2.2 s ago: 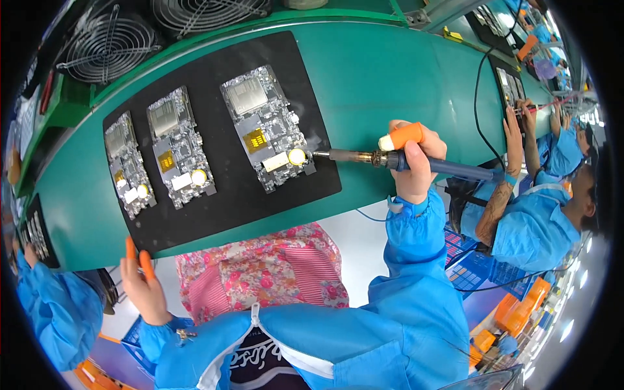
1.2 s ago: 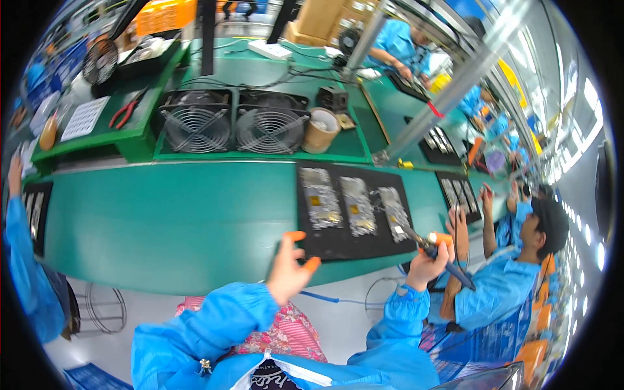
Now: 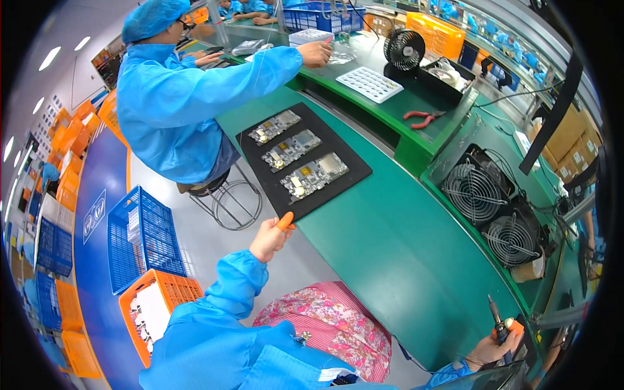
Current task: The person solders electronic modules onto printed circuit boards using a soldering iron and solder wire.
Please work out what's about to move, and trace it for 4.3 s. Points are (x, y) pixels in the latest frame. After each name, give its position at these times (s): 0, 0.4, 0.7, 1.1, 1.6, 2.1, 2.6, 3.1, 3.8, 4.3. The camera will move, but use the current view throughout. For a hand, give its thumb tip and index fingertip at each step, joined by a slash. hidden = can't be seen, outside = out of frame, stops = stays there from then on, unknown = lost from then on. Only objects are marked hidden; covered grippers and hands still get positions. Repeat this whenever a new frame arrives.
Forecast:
soldering iron with blue handle: (500, 330) (492, 336) (496, 363) (492, 371) (439, 315) (429, 312) (424, 314) (422, 315) stops
black mat with three circuit boards: (302, 158) (329, 194) (403, 263) (415, 277) stops
thin solder wire: hidden hidden (417, 339) (403, 315) (377, 271) (373, 282) (375, 282) (378, 284) (371, 284) (372, 282)
left hand: (286, 220)/(289, 225) (347, 269)/(353, 282) (427, 350)/(426, 364) (420, 356)/(427, 368) (354, 264)/(371, 260) (359, 287)/(357, 278) (360, 286)/(361, 279) (363, 288)/(368, 280) (353, 285)/(357, 277) (356, 284)/(361, 275)
right hand: (513, 335)/(518, 324) (507, 343)/(513, 335) (505, 365)/(512, 354) (503, 375)/(507, 362) (443, 305)/(441, 300) (429, 301)/(427, 297) (421, 302)/(420, 297) (419, 305)/(421, 298) stops

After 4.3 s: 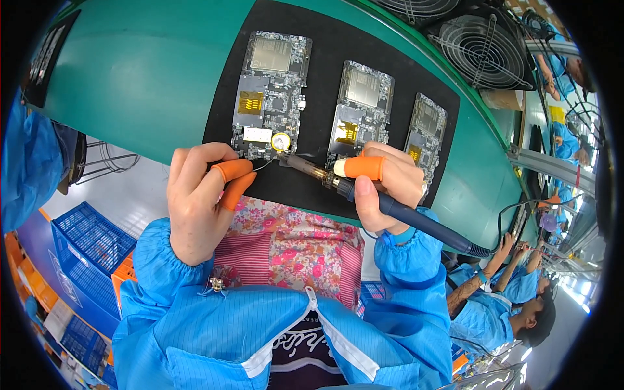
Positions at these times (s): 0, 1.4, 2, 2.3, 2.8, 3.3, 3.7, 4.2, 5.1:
soldering iron with blue handle: (366, 195) (433, 217) (429, 218) (428, 218) (435, 222) (429, 222) (425, 222) (421, 221) (464, 224)
thin solder wire: (264, 165) (344, 188) (339, 184) (347, 182) (330, 185) (335, 186) (338, 188) (344, 182) (403, 208)
left hand: (244, 178)/(240, 166) (324, 197)/(326, 186) (317, 192)/(320, 186) (319, 191)/(330, 182) (302, 191)/(310, 179) (308, 197)/(317, 186) (311, 197)/(320, 185) (323, 189)/(329, 181) (373, 207)/(388, 200)
right hand: (356, 180)/(355, 168) (442, 211)/(430, 196) (429, 209)/(421, 196) (424, 206)/(421, 196) (435, 210)/(428, 200) (428, 209)/(423, 200) (422, 213)/(415, 201) (417, 207)/(415, 196) (479, 219)/(465, 202)

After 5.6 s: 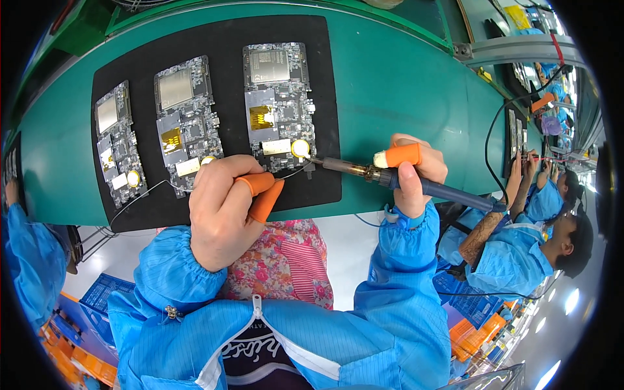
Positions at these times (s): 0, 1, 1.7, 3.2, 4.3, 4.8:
soldering iron with blue handle: (400, 180) (394, 180) (399, 184) (407, 183) (500, 228) (478, 159)
black mat with three circuit boards: (215, 119) (215, 119) (215, 119) (215, 119) (498, 156) (558, 240)
left hand: (268, 189)/(263, 181) (270, 182)/(267, 177) (259, 192)/(255, 181) (108, 212)/(91, 196) (372, 176)/(365, 140) (380, 176)/(388, 135)
right hand: (400, 168)/(388, 157) (389, 167)/(381, 159) (399, 171)/(388, 160) (411, 173)/(396, 159) (515, 232)/(514, 210) (496, 157)/(488, 138)

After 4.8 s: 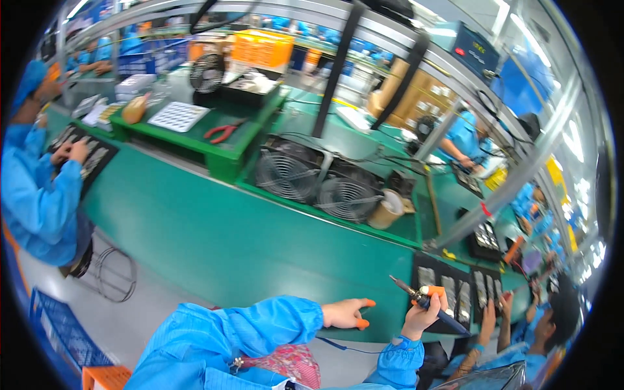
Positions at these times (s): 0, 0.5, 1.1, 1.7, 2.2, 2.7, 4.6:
soldering iron with blue handle: (427, 302) (377, 272) hidden hidden hidden (357, 280) (329, 285)
black mat with three circuit boards: (86, 156) (86, 156) (86, 156) (86, 156) (86, 156) (86, 156) (142, 221)
left hand: (366, 325)/(373, 304) (198, 239)/(191, 227) (209, 241)/(202, 231) (208, 243)/(200, 233) (208, 244)/(199, 234) (207, 246)/(200, 235) (152, 271)/(161, 284)
right hand: (438, 297)/(433, 289) (394, 267)/(385, 269) (387, 270)/(382, 274) (346, 236)/(344, 240) (348, 259)/(345, 265) (368, 269)/(358, 272) (325, 271)/(313, 272)

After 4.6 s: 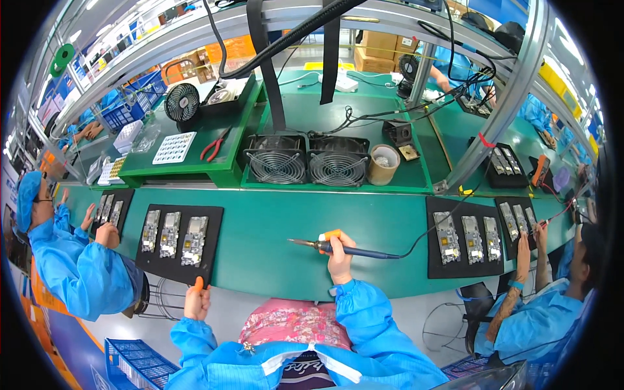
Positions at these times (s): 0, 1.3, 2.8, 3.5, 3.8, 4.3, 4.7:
soldering iron with blue handle: (339, 249) (329, 248) (295, 258) stops
black mat with three circuit boards: (178, 242) (291, 243) stops
thin solder wire: hidden (277, 281) (256, 262) (259, 261) (258, 261) (261, 262) hidden
left hand: (198, 279)/(208, 287) (270, 279)/(273, 274) (252, 271)/(246, 267) (256, 268)/(250, 263) (255, 269)/(249, 264) (260, 267)/(255, 256) (257, 271)/(255, 257)
right hand: (332, 237)/(323, 241) (326, 234)/(320, 235) (290, 252)/(288, 250) (289, 252)/(288, 250) (290, 252)/(288, 250) (289, 252)/(289, 249) (285, 250)/(288, 249)

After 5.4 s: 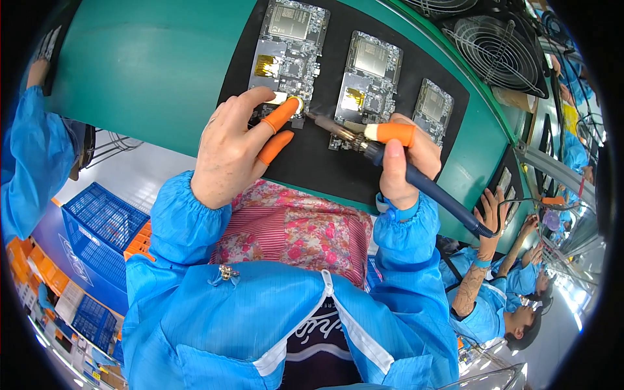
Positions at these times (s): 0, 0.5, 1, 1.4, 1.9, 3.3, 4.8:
soldering iron with blue handle: (392, 162) (401, 164) (384, 166) (375, 166) (370, 163) (442, 184) (428, 190)
thin solder wire: hidden (207, 129) (271, 122) (272, 119) (282, 119) (338, 144) (350, 147)
left hand: (279, 136)/(282, 112) (274, 132)/(279, 103) (252, 128)/(249, 119) (259, 127)/(248, 120) (264, 127)/(260, 118) (315, 147)/(311, 137) (327, 152)/(332, 146)
right hand: (385, 139)/(381, 131) (401, 146)/(394, 122) (376, 144)/(372, 136) (368, 144)/(365, 136) (362, 142)/(359, 132) (449, 173)/(436, 156) (425, 171)/(420, 163)

